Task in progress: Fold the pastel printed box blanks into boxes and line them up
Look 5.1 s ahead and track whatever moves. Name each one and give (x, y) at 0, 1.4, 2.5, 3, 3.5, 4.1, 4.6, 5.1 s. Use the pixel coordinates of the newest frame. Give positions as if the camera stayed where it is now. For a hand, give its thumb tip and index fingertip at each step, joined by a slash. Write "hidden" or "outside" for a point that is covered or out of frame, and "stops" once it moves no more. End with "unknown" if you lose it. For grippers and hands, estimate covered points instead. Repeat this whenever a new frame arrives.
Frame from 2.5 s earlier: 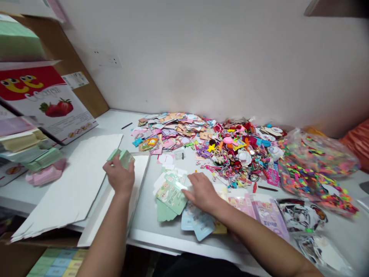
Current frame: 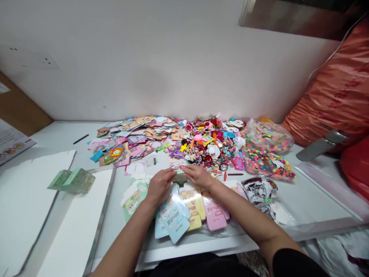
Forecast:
green printed box: (180, 178) hidden (111, 182) (92, 192) (110, 186) (116, 180) (174, 172) (196, 182)
small pale printed card packet: hidden (124, 169) (124, 169) (124, 169) (124, 169) (134, 155) (189, 163) (212, 179)
right hand: (184, 175)/(180, 170) (168, 163)/(166, 164) (142, 173)/(143, 163) (131, 173)/(139, 167) (142, 167)/(142, 163) (146, 156)/(145, 155) (193, 164)/(189, 162) (207, 175)/(201, 172)

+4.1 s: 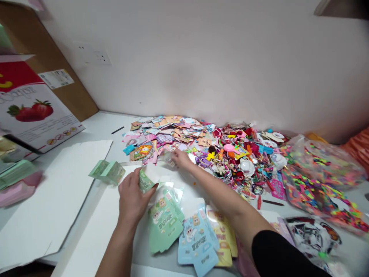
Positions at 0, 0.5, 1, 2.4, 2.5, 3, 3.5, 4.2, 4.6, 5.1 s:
green printed box: (147, 180) (206, 186) (231, 204) (228, 190) (228, 189) (259, 200) (252, 193) (250, 194) (248, 195) (241, 199)
small pale printed card packet: (167, 158) (248, 194) (276, 223) hidden hidden hidden hidden hidden hidden hidden
small colorful toy: hidden hidden hidden hidden (315, 191) (277, 200) hidden hidden hidden hidden
black and white sticker: hidden hidden hidden hidden hidden hidden hidden (308, 223) (308, 225) (289, 197)
left hand: (157, 182)/(144, 167) (209, 193)/(208, 172) (231, 210)/(231, 187) (235, 199)/(227, 176) (236, 199)/(228, 175) (261, 208)/(256, 184) (262, 208)/(250, 181) (260, 206)/(248, 180) (258, 207)/(245, 181) (245, 207)/(238, 184)
right hand: (175, 158)/(173, 156) (232, 183)/(227, 179) (249, 201)/(241, 195) (303, 193)/(298, 191) (305, 190)/(301, 189) (278, 199)/(274, 198) (316, 215)/(309, 213) (323, 228)/(316, 226) (313, 230)/(309, 222) (296, 203)/(293, 190)

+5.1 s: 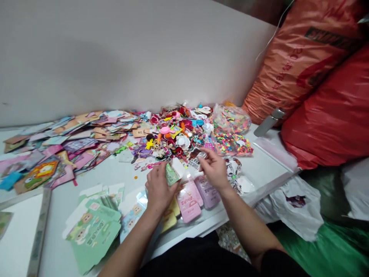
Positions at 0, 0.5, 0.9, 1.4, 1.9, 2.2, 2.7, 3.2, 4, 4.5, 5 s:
green printed box: (172, 173) (151, 187) (122, 187) (133, 176) (143, 169) (143, 171) (138, 172) (140, 170) stops
black and white sticker: (198, 155) (156, 181) hidden hidden hidden hidden hidden hidden hidden hidden hidden
small keychain charm: hidden hidden (159, 151) (157, 136) (149, 158) hidden hidden hidden hidden hidden hidden
left hand: (176, 178)/(167, 162) (153, 193)/(145, 175) (136, 185)/(116, 173) (145, 178)/(128, 166) (154, 171)/(136, 159) (149, 175)/(137, 161) (132, 171)/(134, 165) (134, 168)/(136, 164) stops
right hand: (201, 157)/(201, 149) (162, 184)/(154, 184) (161, 157)/(159, 156) (157, 132)/(160, 135) (150, 156)/(151, 158) (147, 169)/(142, 169) (142, 171)/(140, 168) (146, 162)/(144, 164) (141, 163)/(140, 165) (143, 166)/(140, 165) (146, 164)/(138, 159)

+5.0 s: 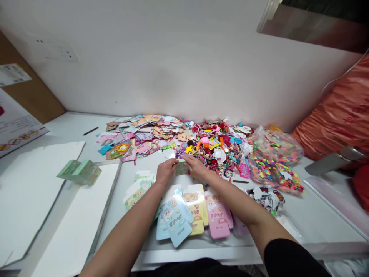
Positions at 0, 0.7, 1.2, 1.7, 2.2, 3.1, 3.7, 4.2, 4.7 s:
green printed box: (182, 167) (111, 163) (94, 173) stops
green printed box: (135, 198) (135, 198) (133, 207) (143, 194) (184, 170) (190, 173) (188, 176) (187, 177) (188, 164)
left hand: (176, 164)/(178, 162) (112, 164)/(109, 161) (130, 200)/(125, 202) (150, 187)/(162, 177) (172, 161)/(174, 161) (182, 169)/(182, 166) (181, 171)/(182, 168) (178, 175)/(180, 174) (178, 165)/(180, 161)
right hand: (185, 164)/(180, 157) (190, 157)/(189, 155) (146, 212)/(152, 195) (168, 179)/(169, 184) (185, 167)/(186, 172) (186, 168)/(183, 167) (187, 171)/(184, 171) (187, 175)/(183, 170) (187, 175)/(189, 157)

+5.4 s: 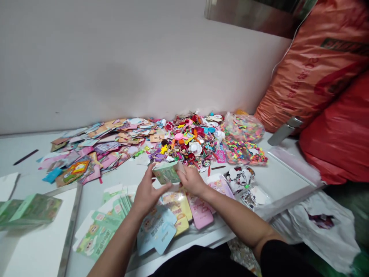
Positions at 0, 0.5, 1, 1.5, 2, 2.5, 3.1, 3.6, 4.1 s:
green printed box: (167, 172) (175, 172) (172, 169) (183, 169) (198, 178) (202, 176) (204, 174) (200, 169) (193, 166)
bright pink card packet: (220, 155) (219, 157) (219, 158) (199, 159) (204, 176) hidden hidden hidden hidden
black and white sticker: hidden hidden hidden hidden hidden (234, 175) (214, 168) hidden hidden
left hand: (170, 182)/(159, 166) (179, 182)/(172, 164) (179, 175)/(169, 159) (188, 175)/(181, 158) (200, 183)/(198, 164) (208, 182)/(203, 163) (206, 180)/(202, 162) (206, 177)/(202, 158) (198, 171)/(191, 155)
right hand: (177, 173)/(174, 175) (202, 158)/(201, 160) (219, 156)/(215, 149) (207, 155)/(206, 157) (215, 175)/(207, 171) (234, 173)/(236, 168) (218, 169)/(216, 167) (230, 152)/(226, 152) (234, 144)/(235, 141)

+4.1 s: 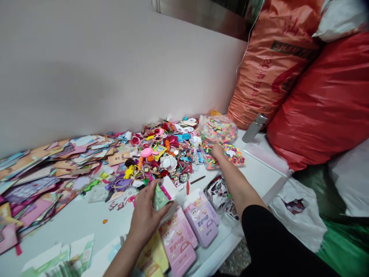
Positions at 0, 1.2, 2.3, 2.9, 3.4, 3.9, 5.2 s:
green printed box: (164, 195) (128, 203) (117, 211) (121, 208) (121, 209) (116, 211) (126, 219)
left hand: (170, 200)/(160, 180) (142, 206)/(121, 191) (130, 213)/(109, 198) (133, 210)/(114, 195) (133, 210)/(114, 196) (128, 214)/(109, 199) (134, 224)/(121, 205)
right hand: (211, 150)/(212, 147) (169, 163)/(172, 161) (184, 177)/(186, 173) (178, 171)/(179, 164) (180, 144)/(184, 145) (171, 172)/(169, 171) (130, 233)/(129, 227)

